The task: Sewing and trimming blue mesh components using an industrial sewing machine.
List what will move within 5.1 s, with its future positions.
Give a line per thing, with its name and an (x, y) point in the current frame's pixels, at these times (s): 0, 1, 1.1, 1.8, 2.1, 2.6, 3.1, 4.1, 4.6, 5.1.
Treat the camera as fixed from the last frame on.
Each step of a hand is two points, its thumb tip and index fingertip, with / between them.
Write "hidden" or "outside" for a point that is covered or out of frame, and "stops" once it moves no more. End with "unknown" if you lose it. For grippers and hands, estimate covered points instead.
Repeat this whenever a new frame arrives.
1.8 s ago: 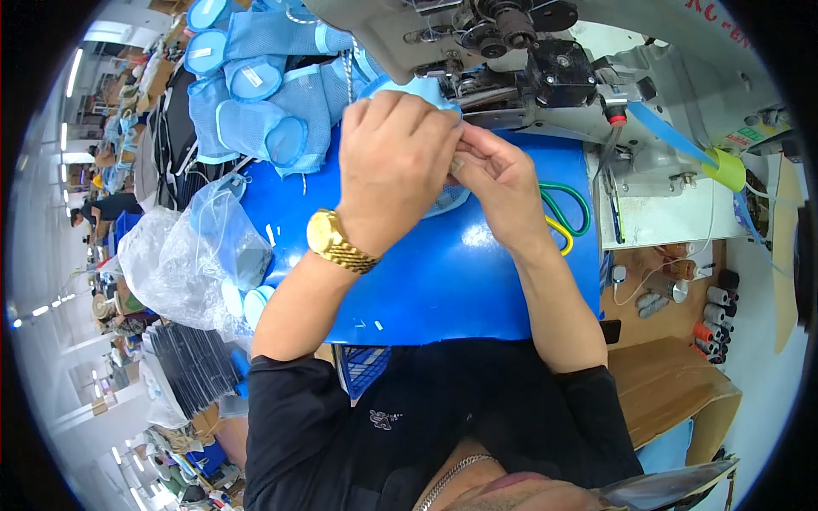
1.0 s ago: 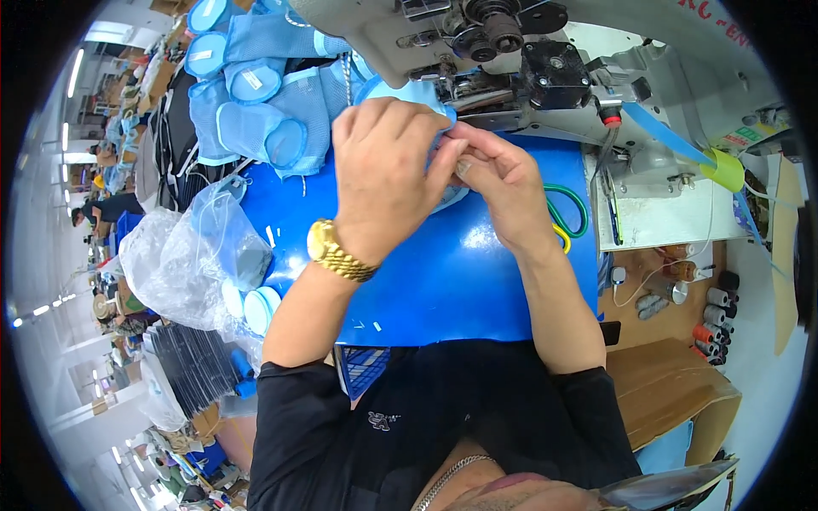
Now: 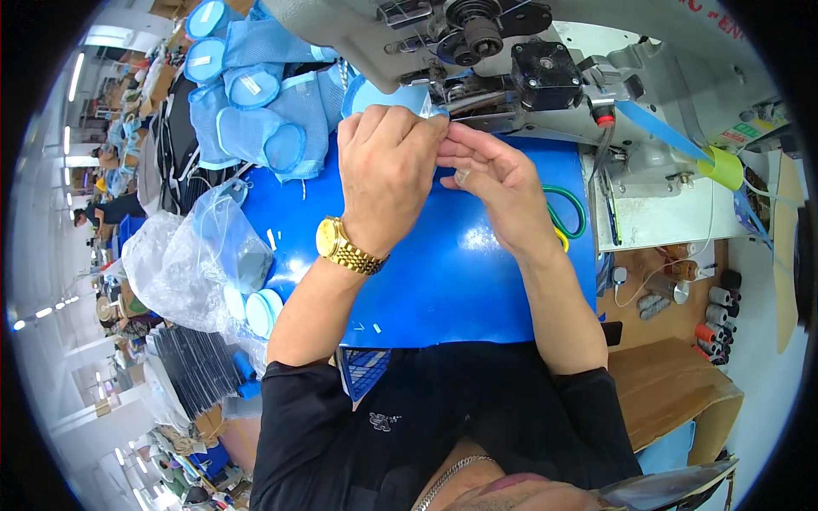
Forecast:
blue mesh pouch with round base: (390, 100) (383, 110) (382, 109) (382, 115) (373, 128) (376, 118) (389, 214) (427, 310) (342, 284) (124, 99)
left hand: (439, 135)/(441, 125) (463, 140)/(453, 118) (465, 140)/(453, 117) (449, 142)/(445, 123) (431, 145)/(437, 118) (440, 131)/(452, 112) (432, 258)/(432, 248) (430, 290)/(430, 272) (298, 258)/(298, 246) (108, 124)/(96, 118)

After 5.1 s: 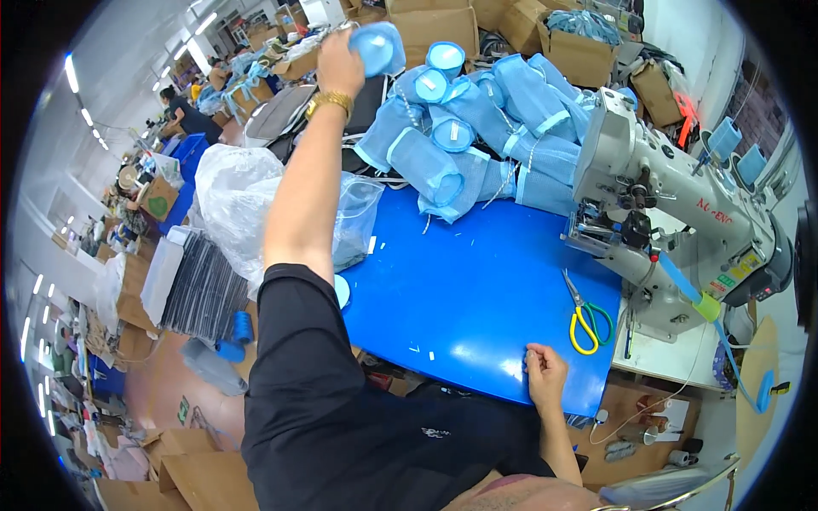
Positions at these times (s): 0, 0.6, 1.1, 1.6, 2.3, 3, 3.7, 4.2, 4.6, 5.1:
blue mesh pouch with round base: (376, 50) (337, 128) stops
left hand: (358, 50)/(354, 35) (532, 235)/(529, 228) (584, 230)/(575, 224) (587, 236)/(578, 227) (581, 241)/(576, 231) (568, 233)/(568, 226) (577, 237)/(573, 211) (580, 236)/(575, 213) (544, 193)/(545, 181) (526, 230)/(523, 222)
right hand: (530, 353)/(528, 349) (528, 349)/(528, 344) (530, 351)/(530, 347) (607, 334)/(608, 324) (677, 271)/(685, 272) (665, 267)/(671, 266) (606, 352)/(613, 341) (587, 366)/(592, 360) (575, 344)/(580, 341) (644, 476)/(652, 469)

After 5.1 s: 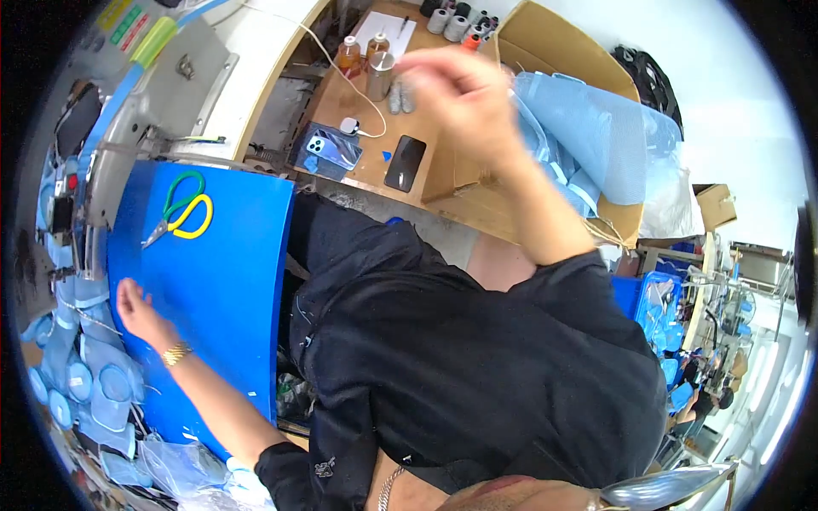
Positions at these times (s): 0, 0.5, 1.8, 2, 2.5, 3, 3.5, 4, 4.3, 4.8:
blue mesh drawstring sleeve: hidden (519, 121) (211, 360) (212, 369) (205, 380) (217, 339) (222, 348) (225, 356) (226, 351) (231, 347)
scissors with yellow and green handles: (179, 215) (179, 215) (179, 215) (179, 215) (179, 215) (179, 215) (177, 205) (234, 276) (249, 311) (250, 320)
left hand: (126, 282)/(124, 281) (165, 275)/(163, 274) (229, 368)/(210, 387) (235, 378)/(214, 404) (242, 369)/(226, 360) (205, 341)/(210, 332) (234, 350)/(229, 346) (237, 360)/(234, 350) (240, 359)/(236, 349) (245, 354)/(242, 348)
right hand: (408, 81)/(398, 68) (519, 132)/(523, 130) (240, 301)/(208, 279) (249, 317)/(208, 300) (238, 348)/(214, 338) (240, 323)/(231, 324) (197, 191)/(175, 183) (265, 281)/(227, 268) (285, 315)/(245, 300) (287, 320)/(248, 309)

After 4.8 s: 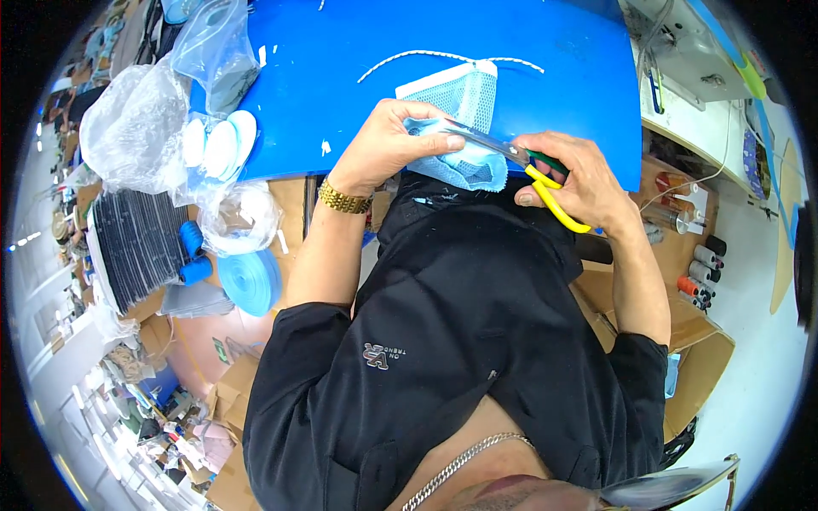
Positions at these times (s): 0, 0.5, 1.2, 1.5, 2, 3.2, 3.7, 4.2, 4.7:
blue mesh drawstring sleeve: (460, 124) (457, 121) (430, 89) (441, 108) (434, 100) (455, 53) (451, 59) (487, 75) (504, 72)
scissors with yellow and green handles: (527, 162) (529, 164) (511, 96) (529, 87) (536, 145) (590, 46) stops
left hand: (460, 145)/(456, 136) (459, 137)/(456, 130) (447, 98)/(432, 45) (475, 80)/(471, 63) (453, 54)/(444, 54) (421, 64)/(440, 42) (409, 101)/(429, 93) (451, 93)/(443, 93) (293, 112)/(287, 106)
right hand: (516, 198)/(516, 148) (517, 189)/(523, 143) (479, 112)/(492, 70) (490, 105)/(497, 56) (511, 173)/(529, 120) (572, 78)/(598, 47) (512, 97)/(496, 71) (488, 119)/(490, 110) (506, 114)/(507, 105)

